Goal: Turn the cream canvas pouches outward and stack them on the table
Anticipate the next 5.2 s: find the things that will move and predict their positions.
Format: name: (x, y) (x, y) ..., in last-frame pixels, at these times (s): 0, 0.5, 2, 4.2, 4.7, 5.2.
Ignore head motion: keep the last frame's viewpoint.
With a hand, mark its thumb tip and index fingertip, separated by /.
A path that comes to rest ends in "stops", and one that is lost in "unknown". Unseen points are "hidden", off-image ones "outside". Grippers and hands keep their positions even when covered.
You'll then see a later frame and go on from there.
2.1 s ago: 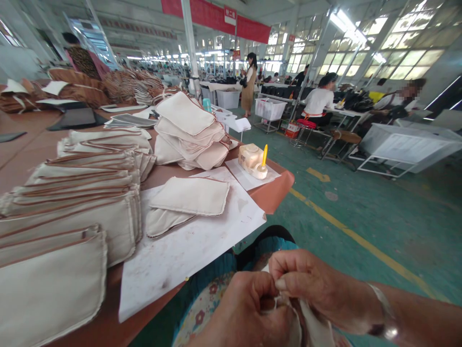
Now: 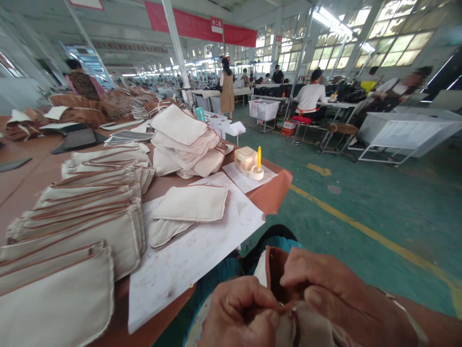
cream canvas pouch with brown trim: (292, 313) (308, 318) (315, 322) hidden (222, 222) hidden
left hand: (280, 313)/(278, 328) (290, 314)/(281, 321) (293, 304)/(284, 313) (113, 257)/(133, 229) (159, 234)/(172, 229) (164, 211)/(169, 204)
right hand: (312, 314)/(291, 306) (306, 305)/(310, 320) (318, 317)/(319, 316) unknown

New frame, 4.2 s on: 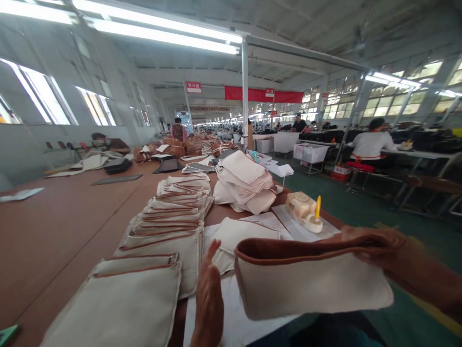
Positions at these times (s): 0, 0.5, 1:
left hand: (221, 270)/(225, 248) (245, 262)/(248, 259) (236, 238)/(238, 233)

